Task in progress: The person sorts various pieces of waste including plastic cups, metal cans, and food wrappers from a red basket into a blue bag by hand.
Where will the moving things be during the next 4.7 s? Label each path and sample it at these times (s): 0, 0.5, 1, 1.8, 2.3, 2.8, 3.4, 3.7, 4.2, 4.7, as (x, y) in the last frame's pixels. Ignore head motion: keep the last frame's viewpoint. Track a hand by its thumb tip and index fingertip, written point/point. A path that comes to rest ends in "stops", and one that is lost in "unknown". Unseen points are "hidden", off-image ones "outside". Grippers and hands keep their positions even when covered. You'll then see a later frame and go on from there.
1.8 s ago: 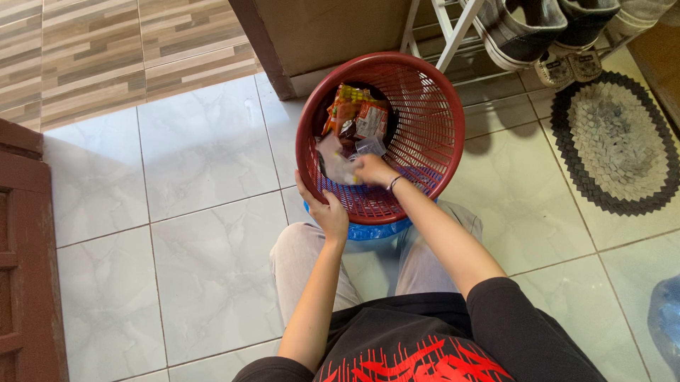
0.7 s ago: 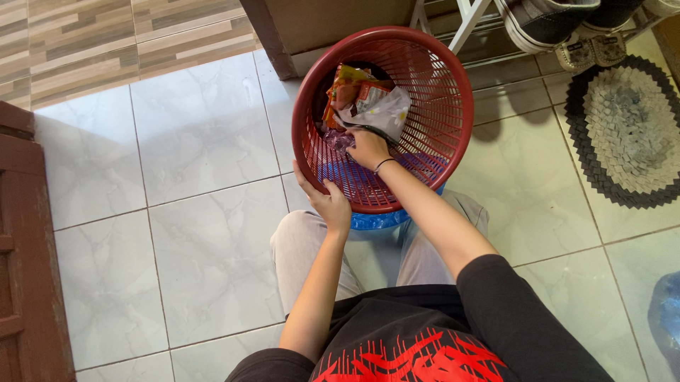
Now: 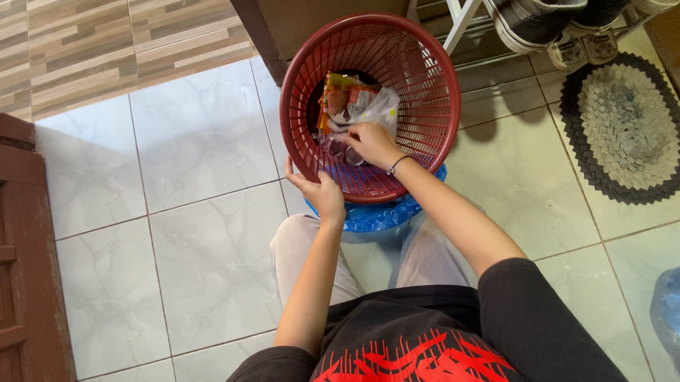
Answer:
red plastic basket: (370, 109) (341, 76) stops
small clear plastic wrapper: (336, 142) (356, 101) (361, 99) (350, 97) (353, 97) stops
left hand: (320, 172)/(290, 155) (337, 116)/(329, 101) (340, 100)/(326, 70) (348, 106)/(334, 65) (341, 109)/(347, 64) (347, 92)/(344, 111) (338, 93)/(342, 95) (335, 92)/(339, 95) (350, 99)/(350, 93) (355, 106)/(350, 106)
right hand: (345, 140)/(352, 140) (371, 102)/(368, 96) (379, 94)/(373, 80) (354, 96)/(365, 95) (364, 86)/(367, 86) (369, 78)/(371, 80) (367, 88)/(366, 88) (368, 86)/(363, 91) (362, 93)/(359, 81) (362, 94)/(367, 94)

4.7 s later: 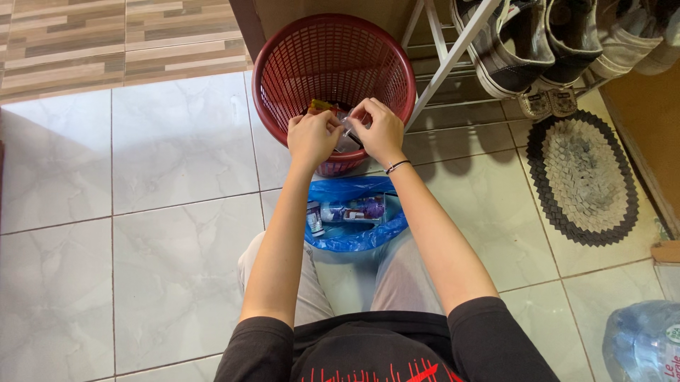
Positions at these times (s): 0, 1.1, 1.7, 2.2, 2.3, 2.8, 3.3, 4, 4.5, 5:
left hand: (342, 127)/(337, 127) (336, 124)/(339, 123) (344, 127)/(341, 119) (344, 127)/(335, 125) (341, 126)/(337, 119) (340, 126)/(335, 104) (337, 121)/(341, 107) (344, 130)/(338, 127) (340, 130)/(339, 109) (353, 209)/(355, 194)
right hand: (350, 117)/(355, 118) (354, 120)/(352, 116) (349, 123)/(352, 115) (349, 125)/(351, 124) (352, 124)/(351, 124) (346, 130)/(346, 125) (347, 122)/(351, 114) (350, 125)/(348, 124) (343, 135)/(341, 124) (342, 109)/(342, 109)

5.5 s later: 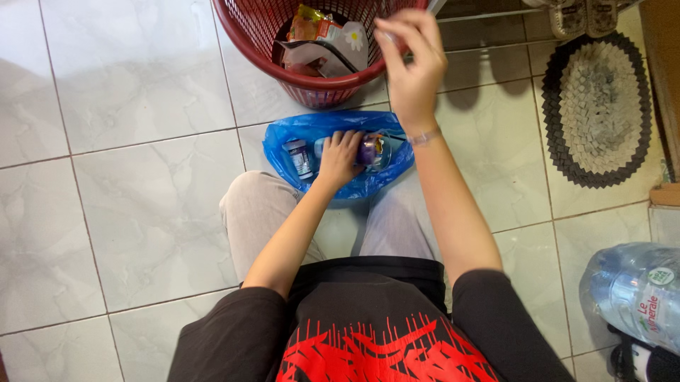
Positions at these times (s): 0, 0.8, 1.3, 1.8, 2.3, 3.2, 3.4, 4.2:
small clear plastic wrapper: (382, 35) (364, 177) (363, 182) (363, 177) (363, 176) (365, 175) (365, 175) hidden
clear cup stuffed with purple and orange wrappers: (371, 151) (356, 172) (357, 175) (354, 170) (352, 168) (357, 168) (358, 168) (364, 162)
left hand: (360, 169)/(361, 132) (355, 174)/(344, 150) (360, 178)/(348, 153) (353, 173)/(344, 149) (353, 174)/(345, 148) (357, 174)/(347, 148) stops
right hand: (380, 37)/(382, 26) (373, 174)/(373, 170) (368, 191)/(361, 188) (373, 174)/(369, 173) (365, 168)/(362, 168) (375, 169)/(372, 163) (375, 172)/(384, 150) (370, 173)/(384, 146)

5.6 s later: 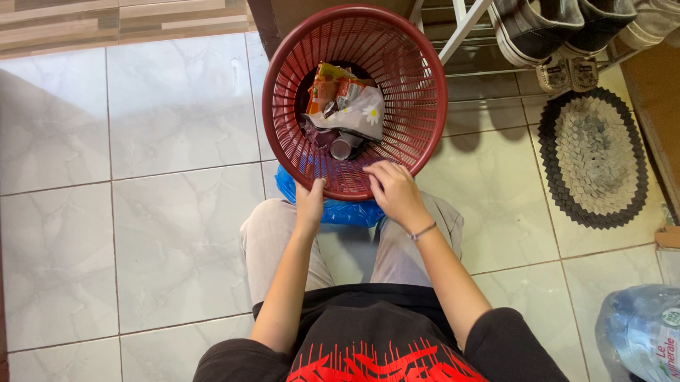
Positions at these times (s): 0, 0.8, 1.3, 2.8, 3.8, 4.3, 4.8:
red plastic basket: (355, 103) (372, 113) (366, 105) (362, 58) (354, 49) stops
white plastic bag with daisy print: (354, 111) (349, 97) (366, 102) stops
empty translucent plastic cup: (352, 138) (357, 132) (348, 120) (375, 74) (337, 61) stops
left hand: (321, 180)/(311, 167) (333, 187)/(322, 173) (334, 182)/(320, 167) (340, 117)/(288, 78) (343, 86)/(333, 38) (335, 85)/(335, 39) (336, 82)/(334, 34)
right hand: (374, 177)/(369, 169) (361, 122)/(376, 105) (355, 112)/(350, 112) (359, 93)/(388, 48) (357, 71)/(388, 7) (354, 71)/(382, 12) (356, 62)/(366, 28)

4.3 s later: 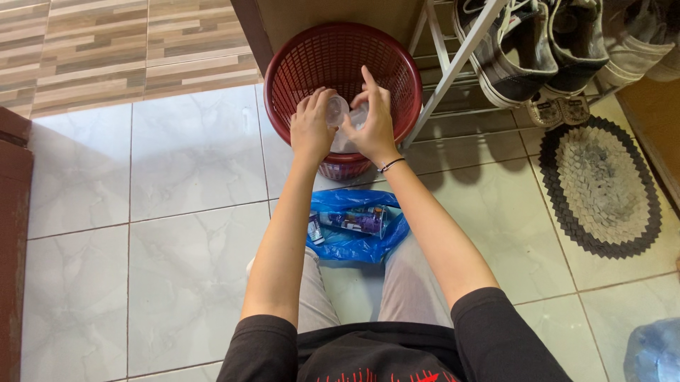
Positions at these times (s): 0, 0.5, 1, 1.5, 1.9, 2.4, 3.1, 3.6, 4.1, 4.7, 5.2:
empty translucent plastic cup: (334, 110) (333, 107) (330, 100) (331, 100) (335, 107) (358, 93) (387, 106) (398, 122) (391, 127) (374, 133) (360, 141)
left hand: (333, 130)/(331, 92) (334, 127)/(330, 88) (344, 114)/(311, 91) (340, 121)/(313, 90) (350, 123)/(322, 84) (330, 118)/(314, 82) (296, 127)/(284, 100) stops
right hand: (348, 117)/(366, 68) (350, 110)/(357, 82) (372, 100)/(373, 85) (374, 100)/(378, 78) (356, 90)/(344, 89) (365, 86)/(373, 76) (379, 109)/(391, 88) (383, 121)/(392, 99) (378, 124)/(391, 101) (354, 135)/(369, 112) (334, 154)/(371, 116)

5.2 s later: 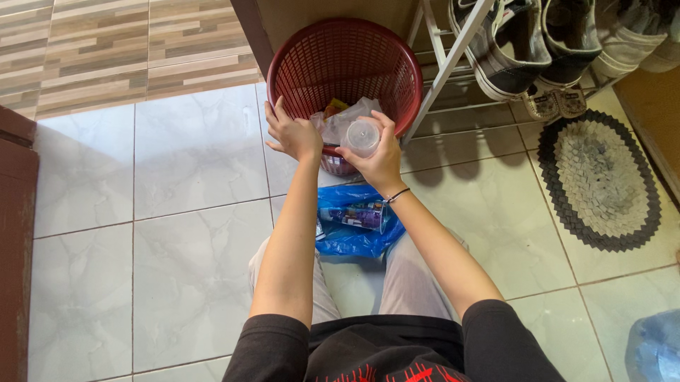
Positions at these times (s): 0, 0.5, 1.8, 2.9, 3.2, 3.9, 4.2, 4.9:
red plastic basket: (344, 94) (345, 94) (346, 95) (346, 96) (346, 96) (343, 98) (328, 131) (341, 128)
empty translucent plastic cup: (362, 136) (363, 145) (395, 135) (387, 140) (388, 136) (392, 142) (422, 146) (428, 160)
left hand: (296, 122)/(281, 98) (296, 124)/(282, 100) (298, 123)/(283, 101) (299, 125)/(284, 101) (298, 124)/(284, 101) (296, 137)/(267, 118) (287, 186)/(273, 175) (287, 179)/(273, 170)
right hand: (337, 149)/(374, 112) (342, 157)/(371, 124) (374, 147)/(409, 119) (370, 156)/(396, 125) (373, 154)/(398, 121) (375, 157)/(406, 126) (403, 154)/(444, 139) (409, 169)/(455, 153)

